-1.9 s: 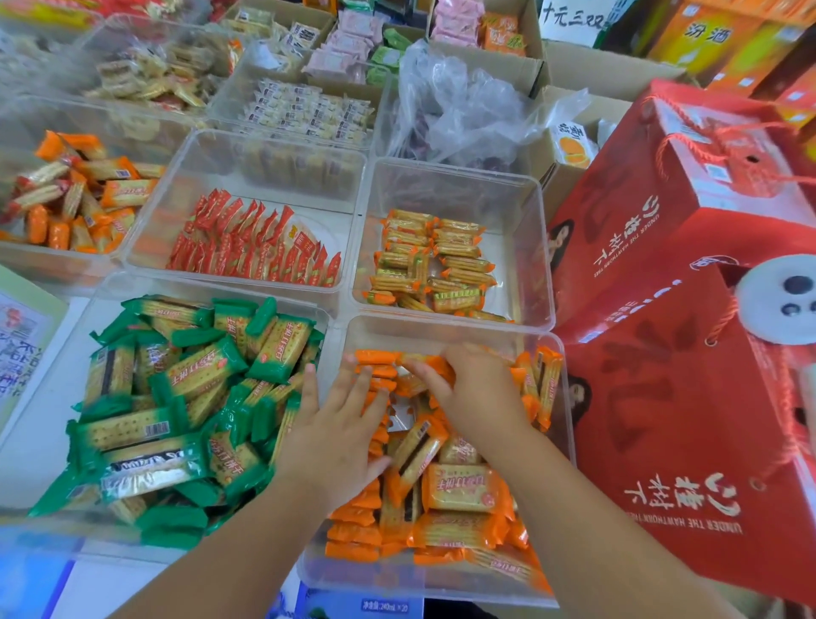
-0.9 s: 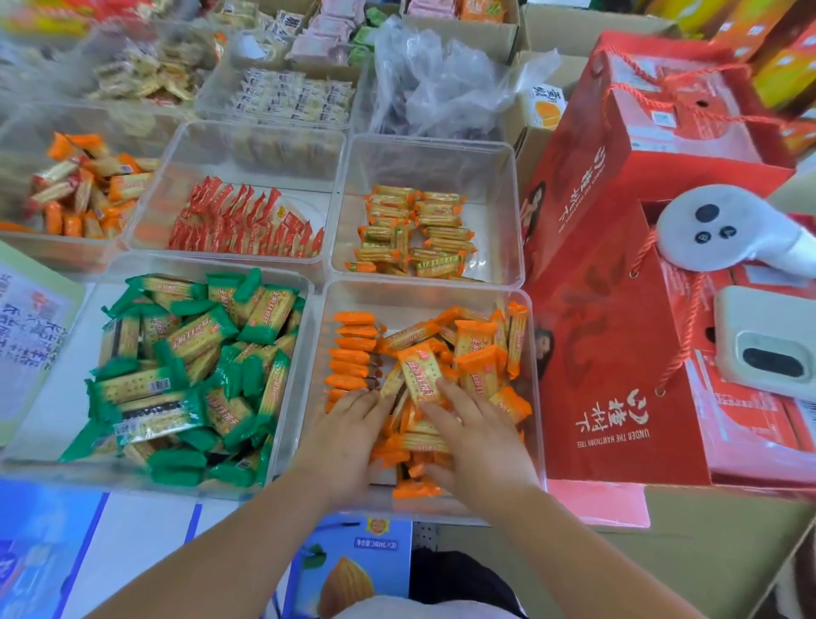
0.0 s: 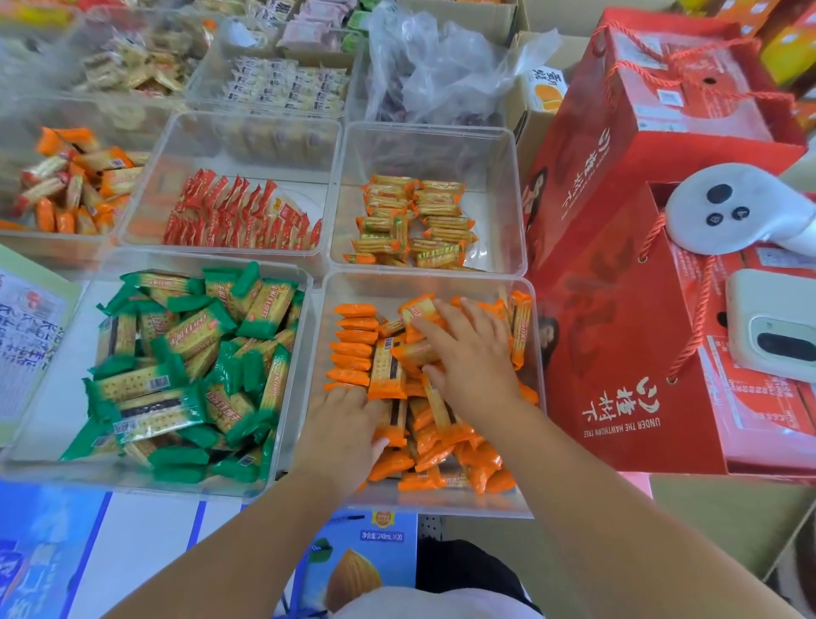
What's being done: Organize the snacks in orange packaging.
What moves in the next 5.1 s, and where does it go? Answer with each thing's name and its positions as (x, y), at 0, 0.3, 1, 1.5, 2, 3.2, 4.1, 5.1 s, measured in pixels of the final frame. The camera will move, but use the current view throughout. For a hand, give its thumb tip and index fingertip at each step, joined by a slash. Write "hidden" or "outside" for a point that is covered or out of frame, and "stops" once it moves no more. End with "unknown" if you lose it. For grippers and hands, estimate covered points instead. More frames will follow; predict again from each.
orange cracker packet with dark stripe: hidden (429, 405) (437, 373) (437, 373) (437, 373) (429, 358) (423, 378) (423, 378)
left hand: (389, 442)/(377, 420) (381, 399)/(359, 412) (399, 463)/(403, 433) (395, 432)/(390, 419) (379, 429)/(387, 412) (392, 485)/(401, 444) (400, 466)/(395, 456) (395, 474)/(377, 455)
right hand: (429, 372)/(420, 323) (435, 453)/(429, 424) (425, 476)/(411, 426) (420, 471)/(401, 437) (429, 438)/(415, 417) (428, 415)/(427, 405) (414, 438)/(406, 420) (400, 459)/(377, 432)

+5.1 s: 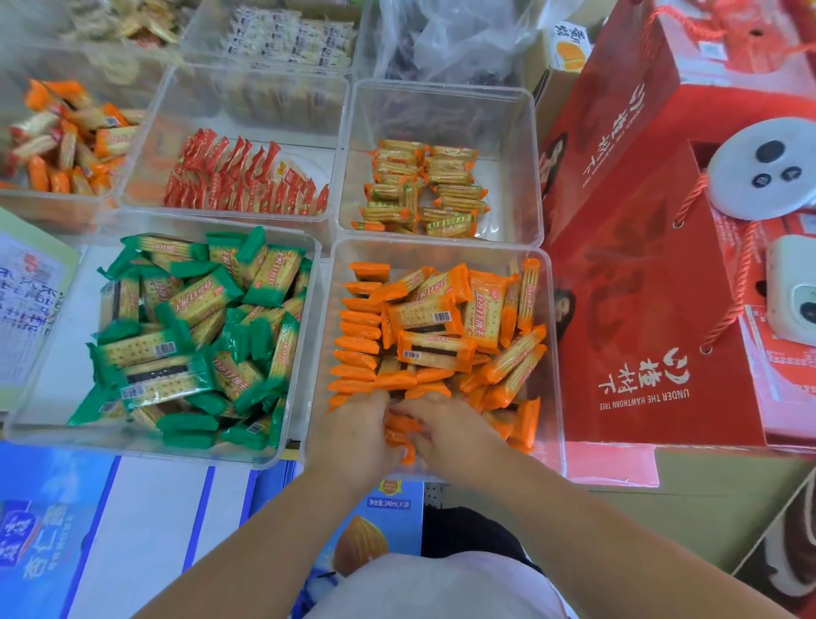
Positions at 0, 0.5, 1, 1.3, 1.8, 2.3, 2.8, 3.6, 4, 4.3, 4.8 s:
orange cracker packet with dark stripe: (435, 351) (435, 351) (435, 351) (435, 351) (419, 322) (420, 322) (420, 339) (420, 339) (422, 322) (426, 329) (426, 329)
orange cracker packet with barcode: (423, 315) (423, 315) (423, 315) (423, 315) (419, 294) stops
left hand: (404, 444)/(388, 425) (410, 438)/(395, 422) (405, 441)/(395, 412) (405, 439)/(395, 388) (407, 430)/(397, 394) (406, 427)/(399, 386) (407, 431)/(400, 380) (403, 432)/(408, 384) (404, 432)/(405, 386) (406, 436)/(400, 390) (403, 445)/(387, 387)
right hand: (409, 429)/(386, 402) (439, 421)/(425, 387) (419, 408)/(417, 382) (416, 409)/(403, 392) (412, 399)/(403, 361) (424, 372)/(416, 363) (412, 379)/(408, 372) (398, 382)/(399, 378) (398, 372)/(394, 352) (399, 375)/(401, 357) (405, 363)/(404, 352)

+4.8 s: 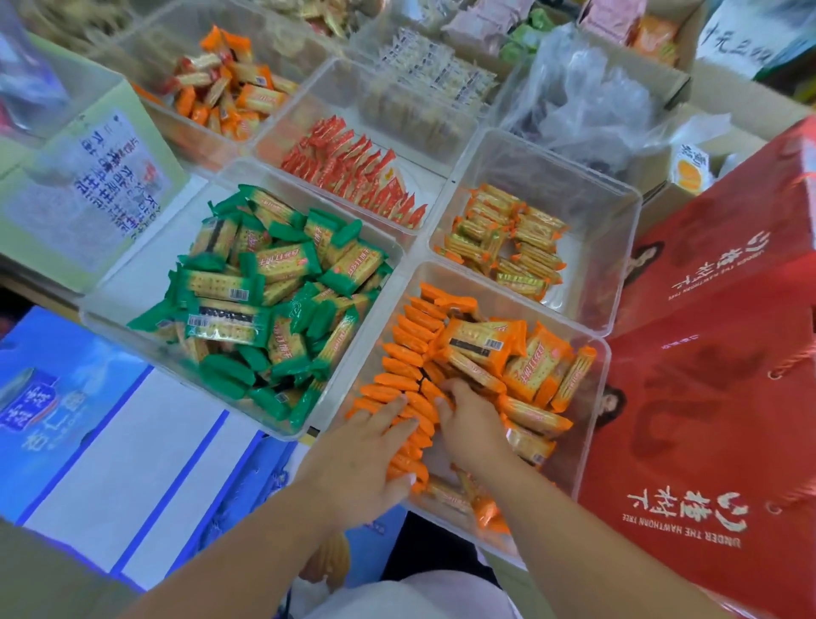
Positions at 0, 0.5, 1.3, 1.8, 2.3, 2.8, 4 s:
left hand: (415, 471)/(417, 410) (433, 409)/(428, 364) (407, 428)/(425, 391) (356, 443)/(377, 397) (348, 440)/(375, 398) (398, 433)/(391, 380) (421, 429)/(410, 368)
right hand: (439, 394)/(440, 384) (435, 425)/(445, 381) (431, 412)/(451, 378) (414, 420)/(445, 386) (415, 393)/(438, 362) (420, 407)/(441, 361) (420, 398)/(422, 349)

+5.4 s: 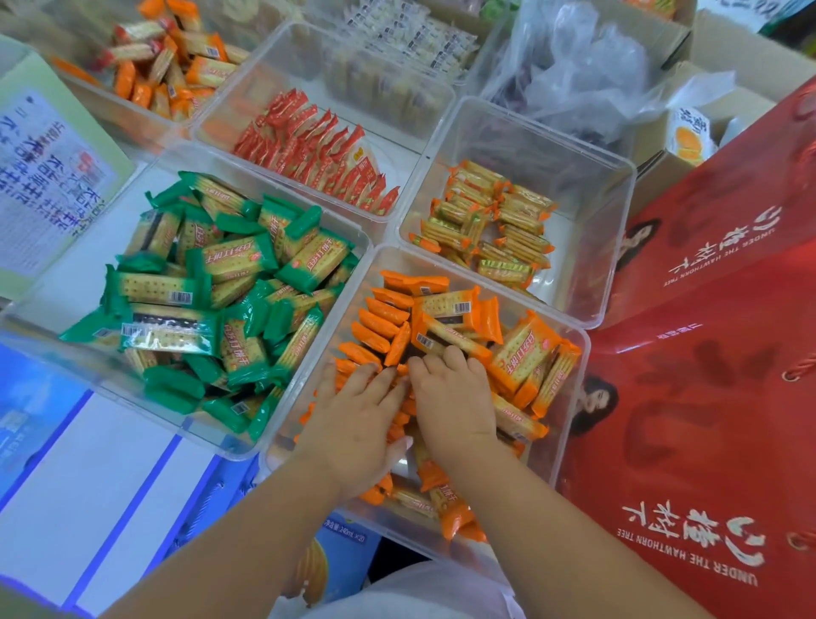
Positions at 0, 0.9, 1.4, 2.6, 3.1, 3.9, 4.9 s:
orange cracker packet with dark stripe: (453, 338) (462, 363) (462, 363) (475, 345) (485, 349) (517, 372) (515, 394)
orange cracker packet with barcode: (453, 310) (453, 310) (453, 310) (453, 310) (464, 316) (481, 317) (457, 330)
left hand: (415, 431)/(408, 374) (404, 344)/(398, 337) (399, 340)/(405, 336) (411, 350)/(414, 346) (458, 357)/(443, 317) (457, 338)/(464, 296) (442, 334)/(449, 321)
right hand: (416, 392)/(413, 371) (414, 408)/(408, 357) (408, 392)/(409, 352) (475, 358)/(495, 353) (486, 364)/(505, 351) (519, 373)/(541, 352) (522, 383)/(523, 361)

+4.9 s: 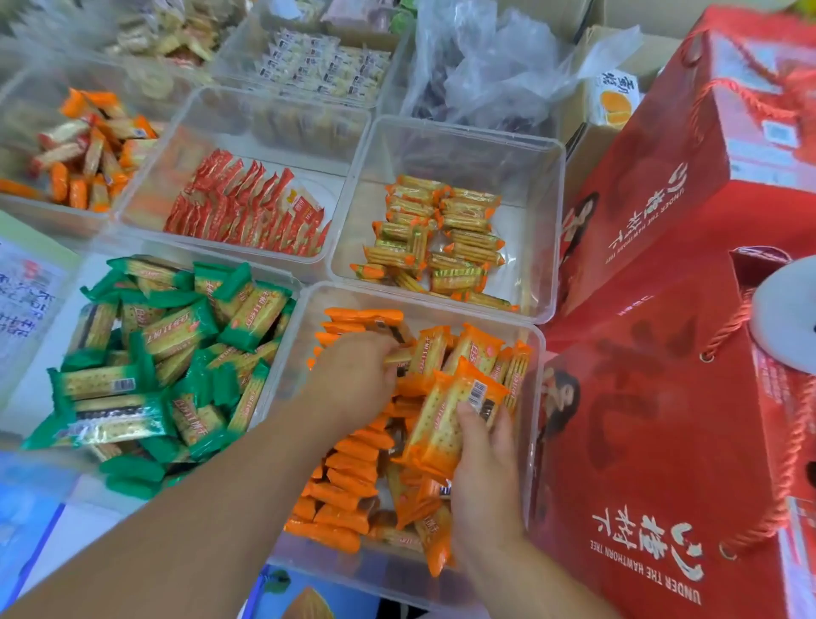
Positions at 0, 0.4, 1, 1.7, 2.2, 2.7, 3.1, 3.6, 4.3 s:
orange cracker packet with dark stripe: (462, 415) (464, 413) (447, 420) (457, 417) (443, 418) (449, 415) (450, 418) (438, 409) (312, 413)
left hand: (391, 362)/(399, 345) (398, 376)/(391, 354) (374, 357)/(384, 346) (381, 358)/(393, 360) (391, 411)/(387, 363) (389, 346)/(391, 311) (395, 348)/(386, 339) (386, 380)/(383, 349) (300, 381)/(331, 378)
right hand: (462, 404)/(472, 374) (461, 402)/(483, 376) (444, 403)/(472, 371) (450, 402)/(475, 373) (435, 412)/(438, 397) (441, 408)/(449, 389) (444, 409)/(450, 390) (430, 405)/(447, 386) (354, 351)/(355, 368)

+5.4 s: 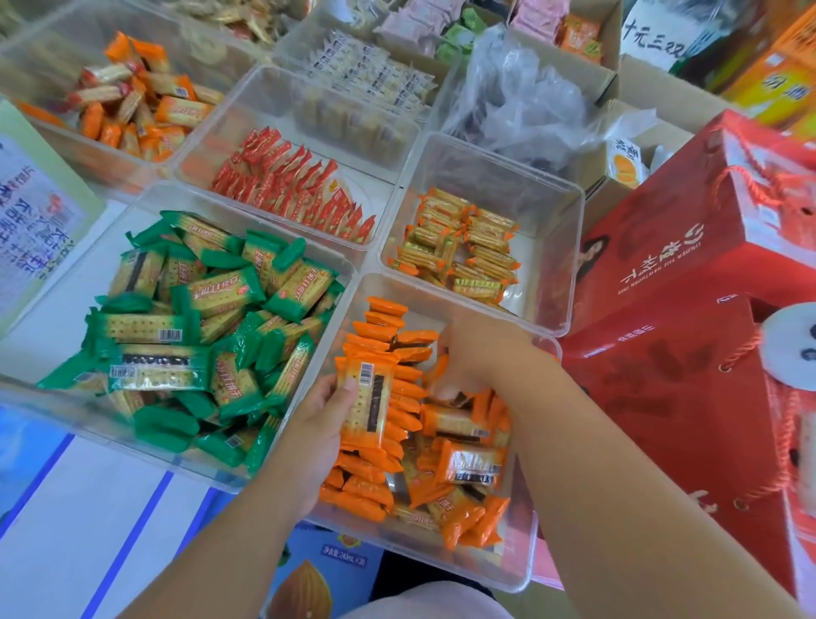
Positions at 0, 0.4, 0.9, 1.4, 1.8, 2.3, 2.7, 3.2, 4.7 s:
orange cracker packet with dark stripe: (366, 401) (361, 389) (352, 353) (405, 351) (428, 319) (413, 330) hidden hidden hidden
orange cracker packet: (467, 463) (436, 470) (383, 376) (421, 355) (431, 306) (412, 322) (422, 320) stops
orange Buttery cracker packet: hidden hidden (332, 352) (362, 363) (360, 367) (321, 364) (322, 370) (321, 372) (297, 412)
left hand: (356, 379)/(370, 375) (349, 367)/(363, 361) (381, 350)/(373, 338) (363, 344)/(364, 331) (365, 366)/(367, 346) (330, 361)/(324, 346) (328, 372)/(319, 354) (328, 375)/(321, 358) (299, 395)/(299, 400)
right hand: (446, 392)/(454, 377) (428, 506)/(451, 440) (368, 370)/(375, 320) (404, 365)/(414, 313) (437, 336)/(430, 303) (412, 335)/(414, 314) (419, 327)/(423, 329) (408, 312)/(406, 335) (401, 341)/(401, 359)

